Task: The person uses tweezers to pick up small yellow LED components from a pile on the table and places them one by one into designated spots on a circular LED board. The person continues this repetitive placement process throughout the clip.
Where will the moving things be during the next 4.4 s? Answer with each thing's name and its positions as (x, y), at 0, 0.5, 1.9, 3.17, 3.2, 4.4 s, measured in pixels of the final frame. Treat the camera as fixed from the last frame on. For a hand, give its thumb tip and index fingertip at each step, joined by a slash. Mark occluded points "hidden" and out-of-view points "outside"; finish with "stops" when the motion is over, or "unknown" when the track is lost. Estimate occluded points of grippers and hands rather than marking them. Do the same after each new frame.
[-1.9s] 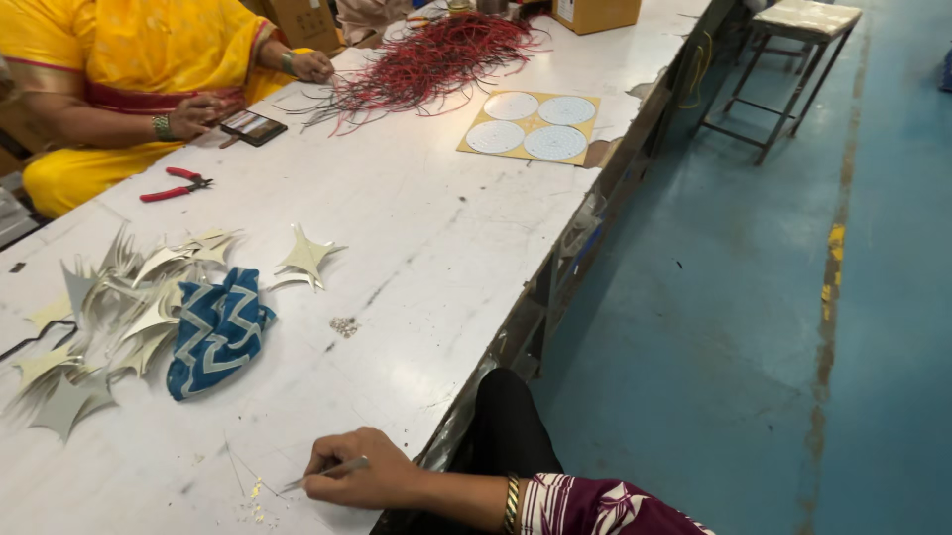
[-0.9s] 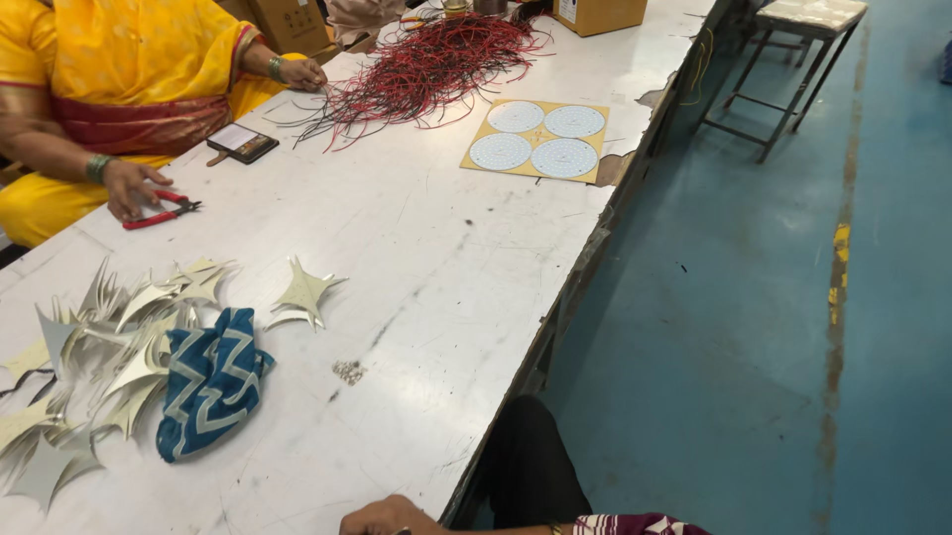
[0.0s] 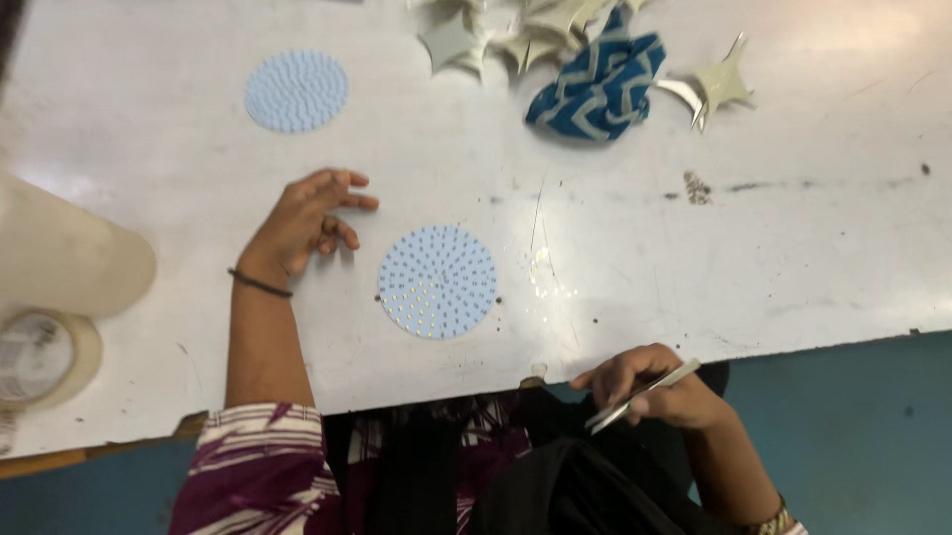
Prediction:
metal tweezers: (643, 395) (588, 318) (630, 292) (663, 322) (658, 332) (613, 365)
left hand: (349, 168)/(369, 179) (381, 191)/(421, 212) (423, 220)/(456, 245) (430, 218)/(447, 242) (430, 217)/(447, 241) (439, 249)/(462, 252)
right hand: (626, 404)/(621, 404) (575, 333)/(581, 337) (616, 284)/(610, 292) (650, 309)/(645, 315) (637, 322)/(636, 326) (587, 352)/(597, 344)

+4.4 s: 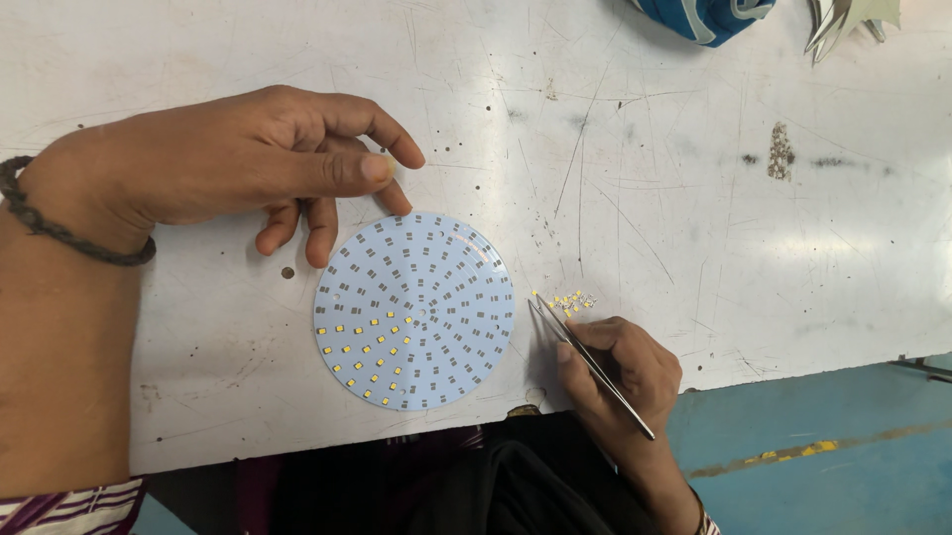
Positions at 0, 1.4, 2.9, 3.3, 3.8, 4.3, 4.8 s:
metal tweezers: (595, 369) (606, 358) (538, 398) (622, 372) (613, 372) (564, 344) (568, 346)
round LED board with yellow chips: (414, 311) (402, 319) (422, 334) (431, 336) stops
left hand: (381, 163)/(412, 156) (390, 173)/(414, 157) (382, 207)/(397, 186) (391, 205)/(389, 190) (385, 215)/(399, 199) (392, 216)/(402, 186) (384, 219)/(404, 194)
right hand: (564, 341)/(579, 333) (581, 330)/(588, 321) (509, 378)/(525, 371) (592, 342)/(604, 341) (574, 349)/(581, 341) (535, 356)/(526, 334) (543, 352)/(544, 332)

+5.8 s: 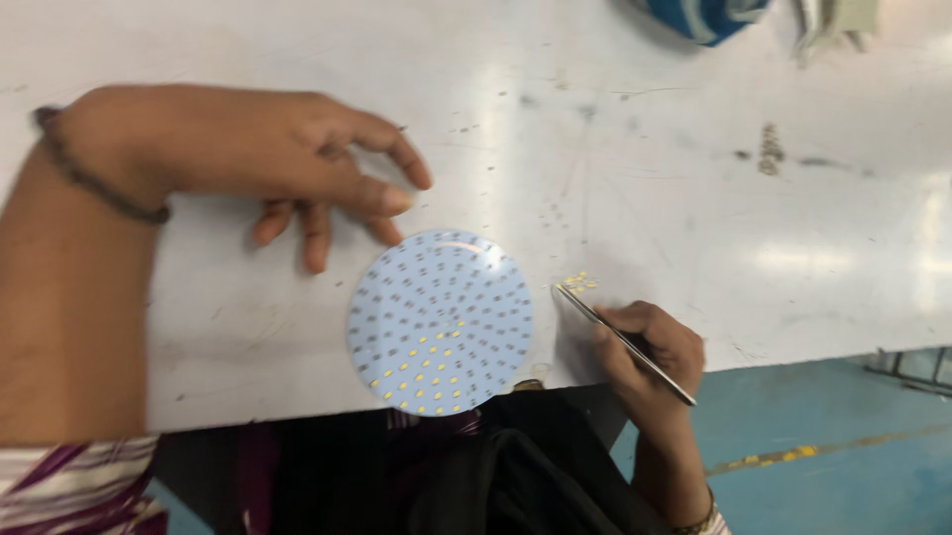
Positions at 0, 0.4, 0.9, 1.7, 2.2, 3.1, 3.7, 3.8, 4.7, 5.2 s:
metal tweezers: (626, 345) (563, 380) (625, 380) (628, 364) (632, 357) (593, 350) (581, 340) (644, 344) (628, 358) (627, 358)
right hand: (594, 325)/(602, 318) (525, 368)/(537, 356) (585, 357)/(598, 351) (596, 341)/(609, 339) (601, 336)/(614, 330) (556, 349)/(566, 340) (555, 347)/(559, 334) (601, 323)/(606, 317) (595, 340)/(606, 334) (591, 338)/(602, 330)

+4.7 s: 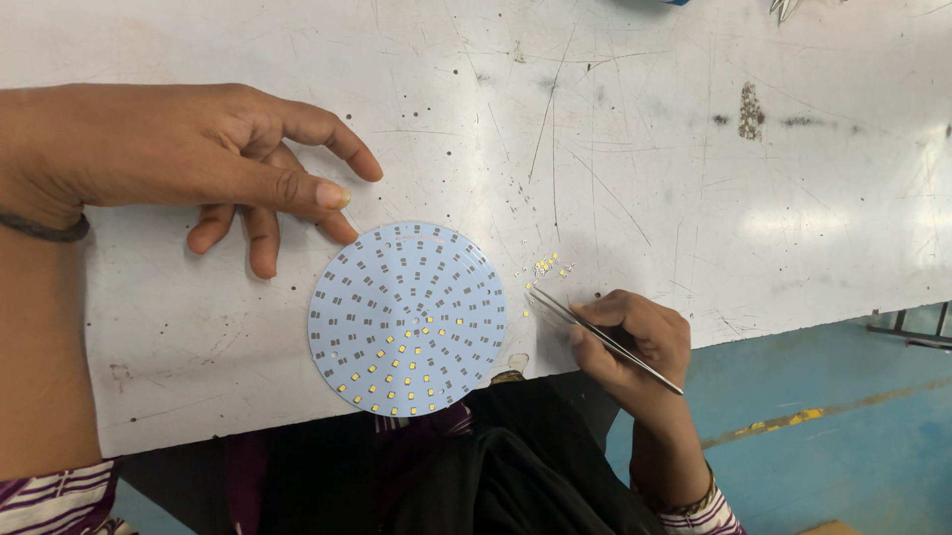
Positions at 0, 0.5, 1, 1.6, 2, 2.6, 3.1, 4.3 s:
metal tweezers: (608, 342) (608, 342) (588, 348) (607, 339) (616, 346) (600, 350) (579, 345) (625, 334)
right hand: (573, 327)/(585, 319) (570, 324)/(581, 315) (548, 347)/(558, 339) (567, 339)/(574, 330) (581, 340)/(596, 332) (564, 347)/(571, 339) (546, 348)/(556, 337) (590, 320)/(603, 313)

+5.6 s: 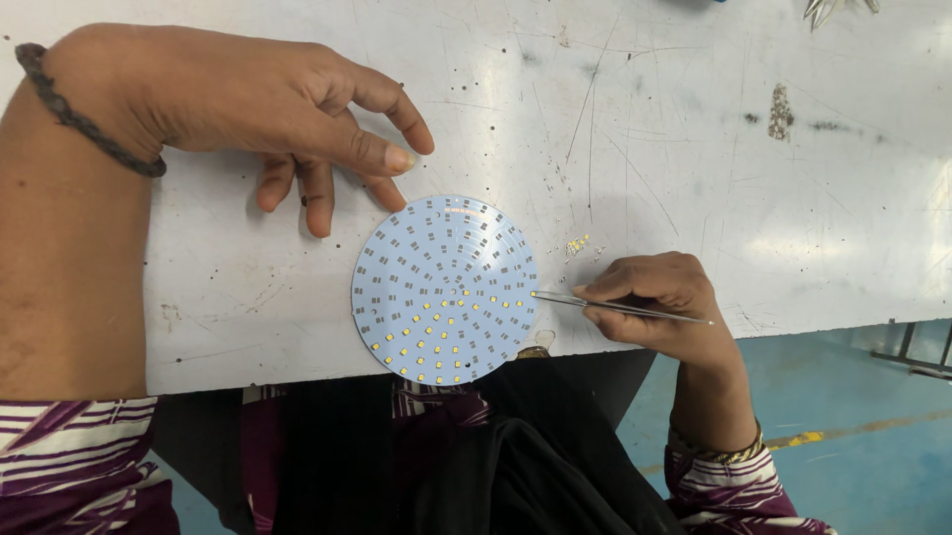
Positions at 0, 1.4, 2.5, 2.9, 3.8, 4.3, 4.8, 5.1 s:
metal tweezers: (623, 308) (667, 263) (671, 292) (666, 294) (671, 293) (629, 303) (603, 359) (600, 361)
round LED board with yellow chips: (445, 290) (460, 209) (467, 250) stops
left hand: (411, 167)/(408, 139) (263, 99)/(266, 38) (452, 90)/(458, 70) (454, 93)/(460, 75) (454, 97)/(456, 77) (443, 113)/(451, 79) (444, 118)/(450, 87) (436, 117)/(446, 95)
right hand: (590, 314)/(594, 301) (660, 245)/(649, 257) (640, 270)/(644, 265) (636, 276)/(643, 266) (639, 276)/(644, 267) (586, 301)/(593, 295) (568, 341)/(583, 337) (562, 341)/(576, 335)

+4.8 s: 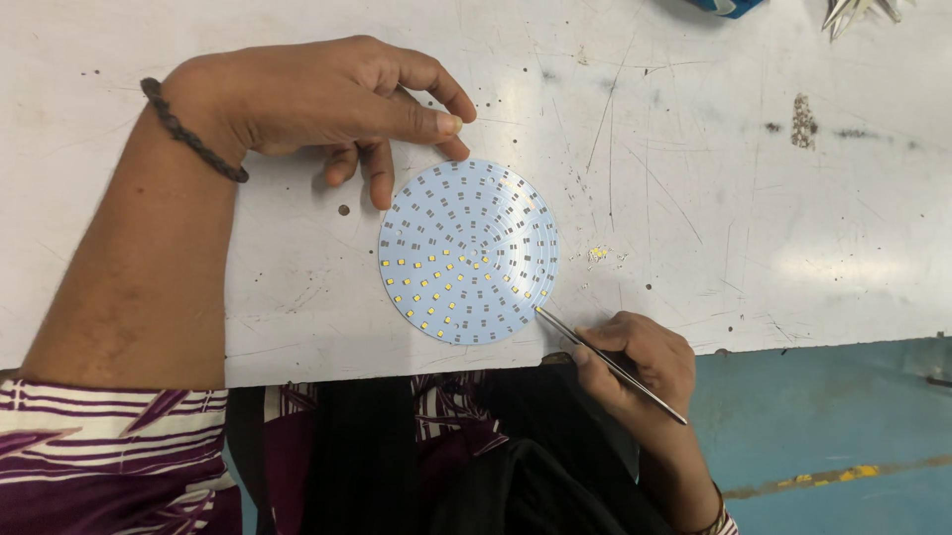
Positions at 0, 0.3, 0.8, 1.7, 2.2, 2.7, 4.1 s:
metal tweezers: (611, 366) (608, 368) (648, 332) (659, 334) (586, 362) (668, 330) (574, 350)
right hand: (576, 348)/(591, 344) (570, 348)/(584, 342) (624, 303)/(630, 298) (627, 306)/(631, 301) (549, 340)/(563, 333) (643, 303)/(649, 295) (536, 325)/(553, 319)

